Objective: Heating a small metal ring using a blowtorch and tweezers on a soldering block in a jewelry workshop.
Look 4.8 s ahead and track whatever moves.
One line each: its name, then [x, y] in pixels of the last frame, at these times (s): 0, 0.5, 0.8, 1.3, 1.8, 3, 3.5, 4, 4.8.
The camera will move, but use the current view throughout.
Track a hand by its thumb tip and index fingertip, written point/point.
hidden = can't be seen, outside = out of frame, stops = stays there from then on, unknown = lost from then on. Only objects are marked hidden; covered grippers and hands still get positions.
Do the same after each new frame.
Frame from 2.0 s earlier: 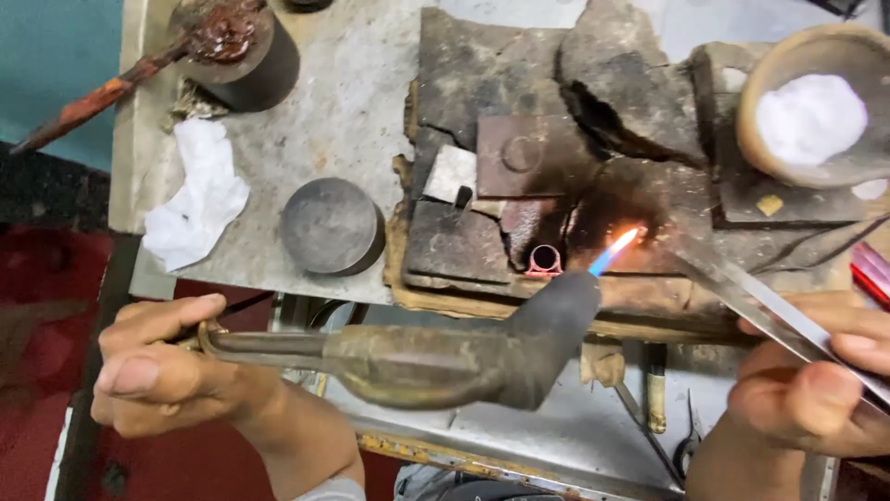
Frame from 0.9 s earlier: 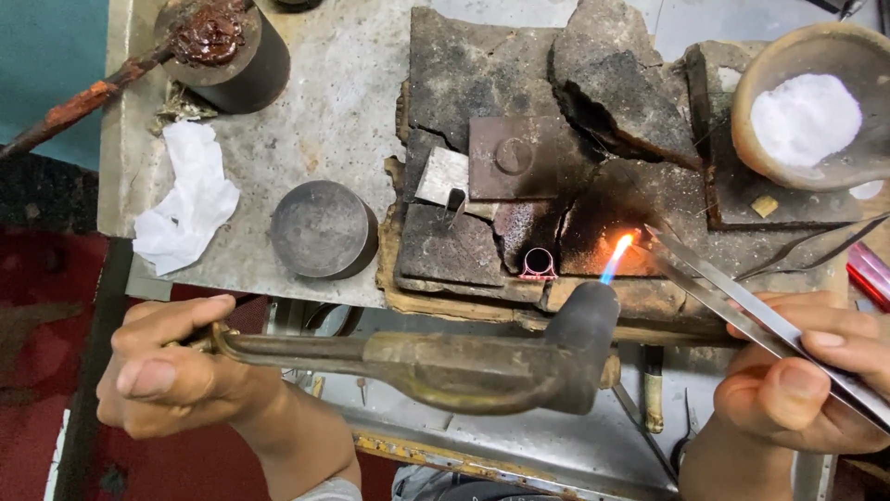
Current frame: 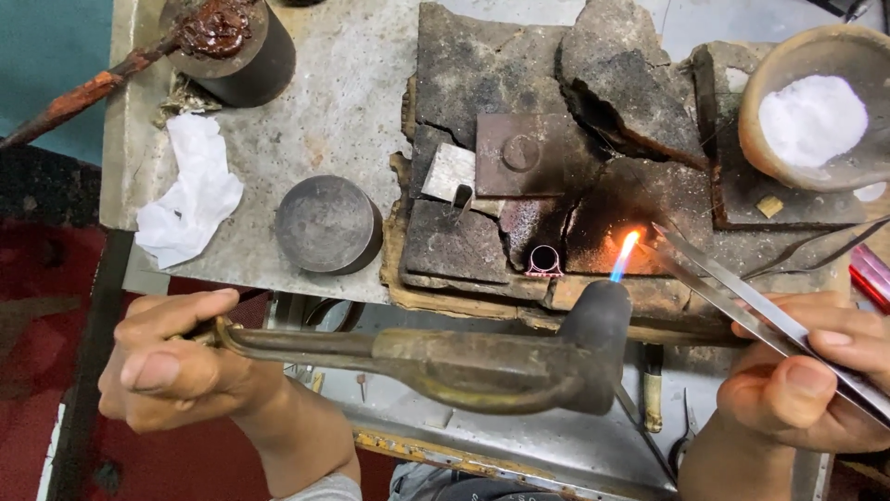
brass blowtorch with dark nozzle: [451, 365] [457, 366] [467, 356] [473, 352] [464, 353] [454, 344] [455, 346] [459, 345] [256, 408]
long steel tweezers: [768, 321] [769, 318] [772, 318] [771, 318] [771, 316] [765, 309] [763, 308] [763, 309] [867, 296]
left hand: [128, 360]/[221, 310] [126, 359]/[220, 310] [137, 357]/[225, 301] [149, 353]/[231, 297] [131, 358]/[223, 303] [127, 356]/[217, 306] [126, 356]/[214, 305] [126, 358]/[217, 304] [16, 428]/[120, 339]
right hand: [816, 357]/[824, 337] [819, 359]/[831, 340] [820, 358]/[831, 338] [816, 357]/[828, 334] [826, 364]/[834, 337] [808, 353]/[822, 326] [812, 350]/[821, 323] [815, 350]/[826, 326] outside/[823, 323]

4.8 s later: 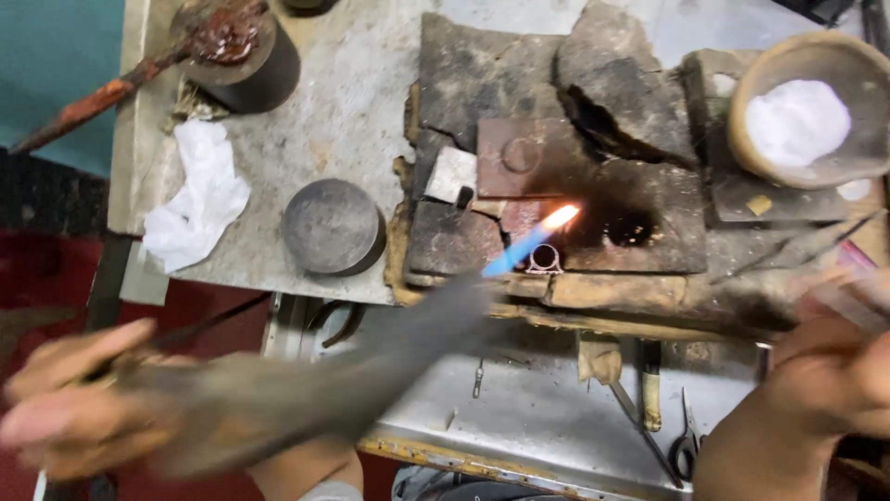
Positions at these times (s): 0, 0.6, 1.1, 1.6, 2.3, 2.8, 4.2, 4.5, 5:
brass blowtorch with dark nozzle: [264, 404] [186, 425] [203, 422] [296, 454] [363, 489] [372, 490] outside stops
long steel tweezers: [855, 289] [878, 119] [850, 230] [821, 343] [705, 343] [705, 341] [709, 299] stops
left hand: [35, 420]/[131, 336] [25, 419]/[85, 369] [29, 413]/[83, 360] outside/[86, 365] [18, 473]/[114, 378] [20, 472]/[118, 369] outside/[129, 384] outside/[127, 395] outside/[120, 410]
right hand: outside/[814, 317] outside unknown

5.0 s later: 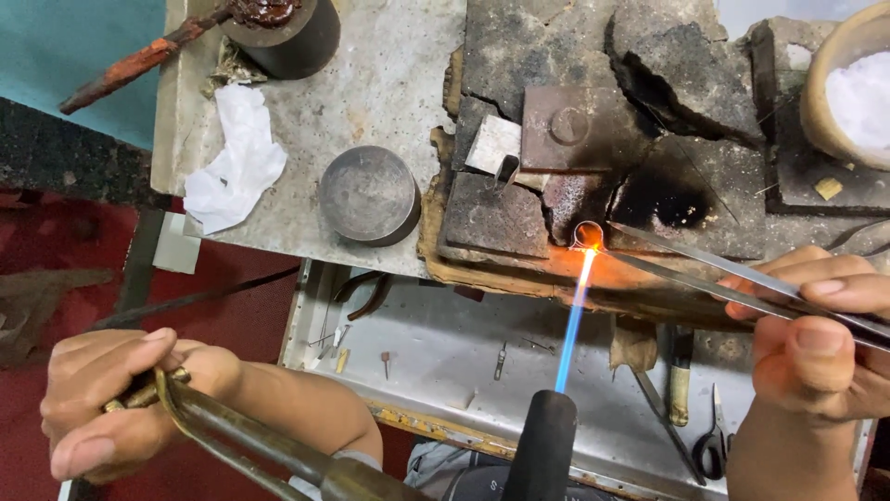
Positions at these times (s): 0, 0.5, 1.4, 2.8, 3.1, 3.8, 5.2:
brass blowtorch with dark nozzle: [382, 487] [360, 480] [367, 480] [387, 475] [389, 476] [392, 473] [369, 484]
long steel tweezers: [754, 289] [753, 288] [753, 291] [750, 287] [752, 288] [750, 285] [778, 276]
left hand: [75, 461]/[158, 362] [66, 468]/[149, 349] [64, 462]/[160, 348] [79, 448]/[151, 354] [85, 439]/[122, 371] [73, 439]/[151, 346] [70, 459]/[156, 347]
right hand: [817, 323]/[816, 295] [809, 318]/[813, 298] [811, 321]/[811, 298] [812, 322]/[817, 294] [814, 321]/[816, 296] [808, 318]/[811, 296] [876, 348]/[855, 281]

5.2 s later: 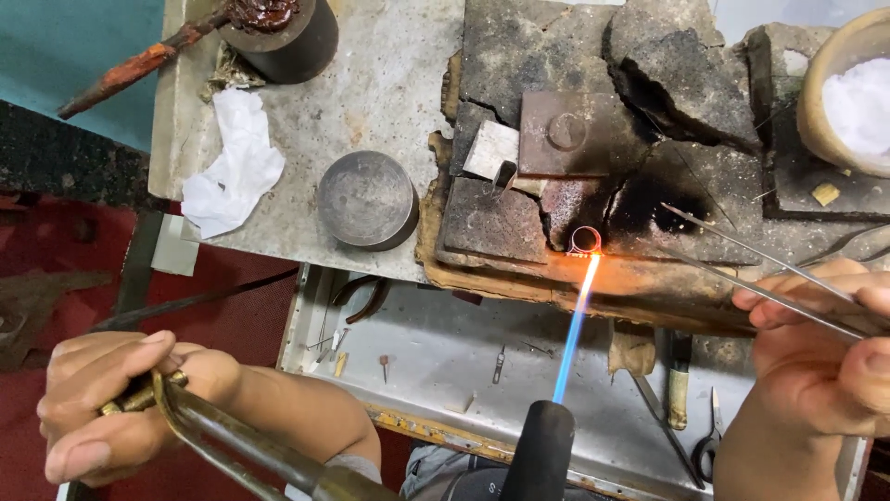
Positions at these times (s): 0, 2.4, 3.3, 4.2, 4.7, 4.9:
brass blowtorch with dark nozzle: [369, 490] hidden [478, 341] [489, 329] [497, 303] [499, 286]
long steel tweezers: [779, 281] [795, 295] [800, 302] [798, 298] [806, 297] [814, 295]
right hand: [876, 353]/[856, 287] [884, 376]/[793, 344] [875, 356]/[885, 328] [874, 354]/[881, 321] [871, 351]/[881, 322] [879, 347]/[888, 320]

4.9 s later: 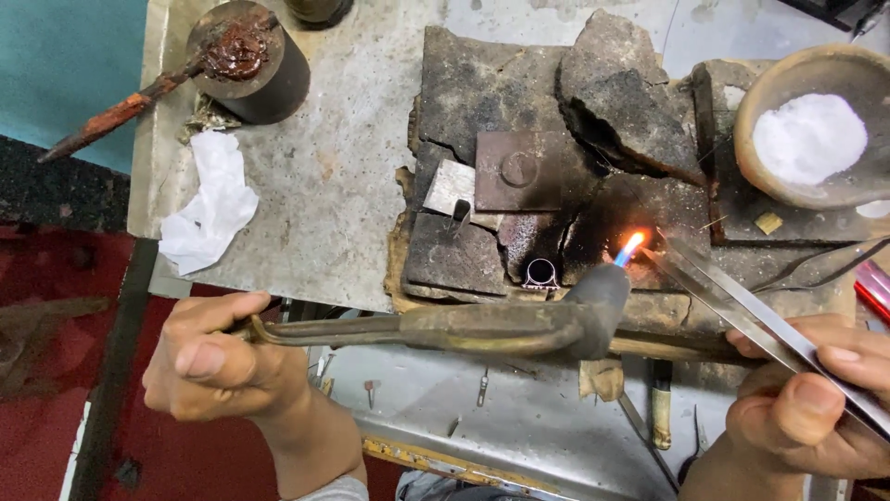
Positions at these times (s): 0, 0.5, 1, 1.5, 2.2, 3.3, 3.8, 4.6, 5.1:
brass blowtorch with dark nozzle: [462, 327] [468, 319] [480, 312] [456, 324] [463, 329] [184, 387] [196, 402] [226, 439] outside
long steel tweezers: [768, 328] [768, 328] [758, 318] [784, 333] [771, 329] outside outside [881, 226] [717, 366]
left hand: [176, 349]/[251, 306] [182, 344]/[255, 304] [181, 338]/[258, 298] [182, 338]/[254, 300] [179, 344]/[257, 305] [111, 391]/[148, 347] unknown
right hand: [826, 382]/[838, 352] [818, 381]/[834, 354] [831, 383]/[836, 343] [837, 377]/[854, 355] [823, 376]/[839, 350] outside outside outside [775, 415]/[788, 383]

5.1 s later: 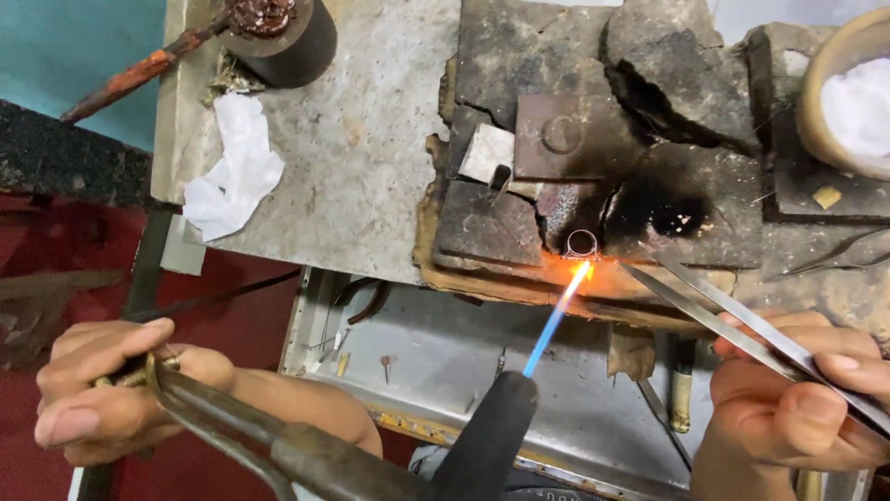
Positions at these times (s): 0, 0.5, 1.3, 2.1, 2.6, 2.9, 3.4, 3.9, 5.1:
brass blowtorch with dark nozzle: [348, 466] [334, 477] [350, 470] [376, 460] [385, 460] [385, 462] [391, 460] [398, 448] [406, 446]
long steel tweezers: [762, 341] [739, 336] [735, 335] [729, 338] [727, 337] [733, 338] [728, 336] [728, 335] [735, 334]
left hand: [59, 422]/[149, 329] [64, 423]/[143, 337] [71, 416]/[153, 330] [74, 411]/[162, 321] [71, 416]/[163, 322] [72, 418]/[167, 314] [71, 420]/[164, 316] [71, 411]/[163, 321] [78, 411]/[164, 326]
right hand: [827, 391]/[840, 359] [808, 392]/[820, 355] [795, 392]/[809, 358] [790, 384]/[807, 358] [790, 390]/[805, 358] [792, 391]/[807, 359] [793, 395]/[810, 359] [790, 390]/[805, 359] [794, 387]/[808, 361]

